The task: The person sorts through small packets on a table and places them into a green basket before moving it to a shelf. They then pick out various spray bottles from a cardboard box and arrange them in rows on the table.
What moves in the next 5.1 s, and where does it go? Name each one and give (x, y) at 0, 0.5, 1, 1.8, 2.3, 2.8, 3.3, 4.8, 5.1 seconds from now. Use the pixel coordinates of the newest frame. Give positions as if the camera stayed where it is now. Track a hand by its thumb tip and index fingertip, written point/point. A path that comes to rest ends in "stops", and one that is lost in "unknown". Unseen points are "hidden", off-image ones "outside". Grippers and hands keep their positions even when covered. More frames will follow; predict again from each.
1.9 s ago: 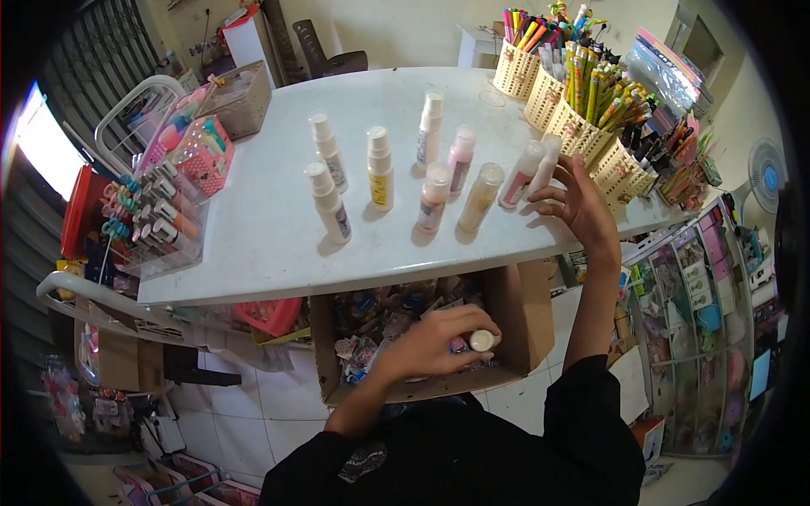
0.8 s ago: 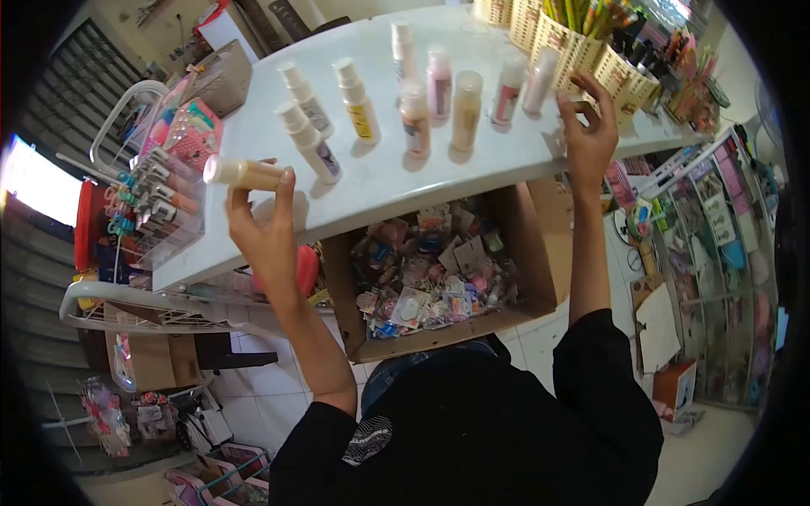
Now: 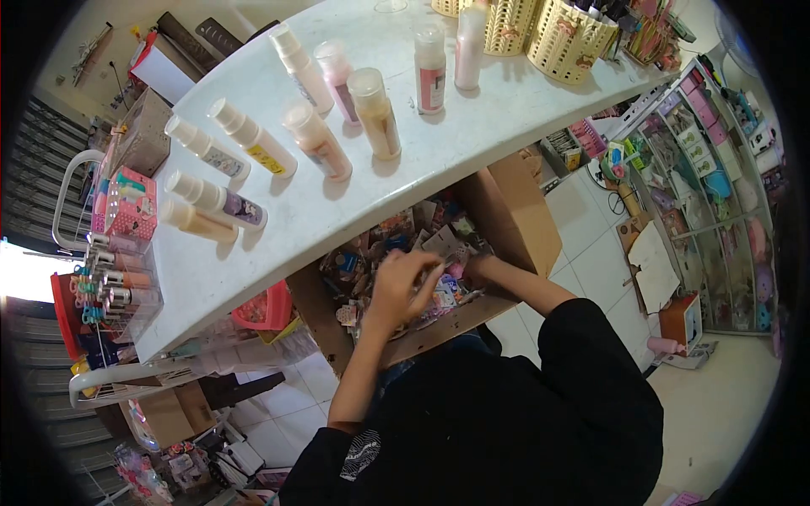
frosted bottle with pink label: hidden hidden (541, 87) (509, 62) stops
plain white spray bottle: hidden hidden hidden (375, 317) (179, 271) stops
left hand: (436, 274)/(432, 269) (461, 252)/(459, 248) (462, 244)/(460, 245) (405, 319)/(361, 306) (189, 261)/(167, 263) (206, 307)/(179, 306) (463, 268)/(464, 254) (402, 287)/(399, 271) (409, 289)/(405, 268)
right hand: (471, 282)/(466, 281) (480, 274)/(476, 268) (540, 101)/(555, 78) (494, 91)/(516, 60) (489, 95)/(512, 58) (487, 100)/(507, 64) (508, 90)/(544, 64) (470, 287)/(460, 278) (462, 275)/(456, 268)

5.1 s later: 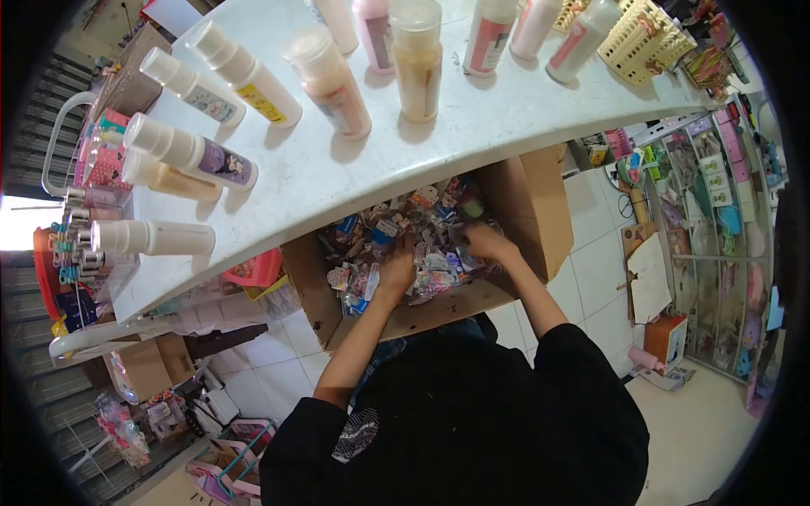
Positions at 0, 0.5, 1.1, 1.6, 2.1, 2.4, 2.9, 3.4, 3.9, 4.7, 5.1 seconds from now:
left hand: (408, 260)/(408, 237) (426, 300)/(445, 290) (365, 230)/(337, 219) (433, 262)/(423, 244) (410, 216)/(407, 201) (413, 243)/(415, 220) (386, 269)/(390, 255) (392, 305)/(391, 289) (391, 305)/(378, 304) (368, 260)/(353, 247) (380, 221)/(358, 197)
right hand: (467, 254)/(462, 246) (470, 250)/(471, 244) (459, 245)/(455, 237) (431, 201)/(430, 172) (380, 293)/(372, 264) (419, 275)/(407, 261) (448, 208)/(433, 192) (431, 226)/(415, 216) (432, 270)/(438, 267) (420, 289)/(428, 284) (458, 248)/(482, 250)

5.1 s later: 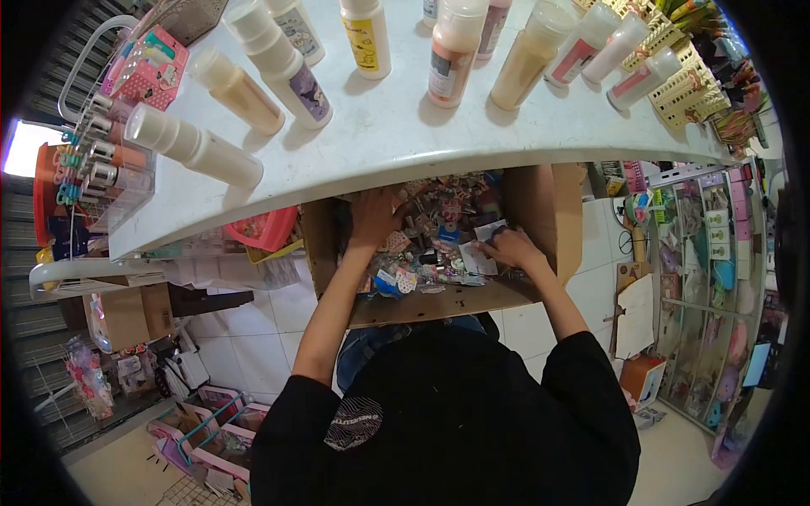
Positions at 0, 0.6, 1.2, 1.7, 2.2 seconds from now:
left hand: (405, 205)/(389, 177) (410, 240)/(409, 205) (413, 182)/(407, 161) (431, 231)/(426, 210) (333, 280)/(308, 261)
right hand: (476, 246)/(496, 253) (469, 170)/(471, 151) (415, 234)/(418, 213) (495, 248)/(495, 238) (551, 249)/(563, 237)

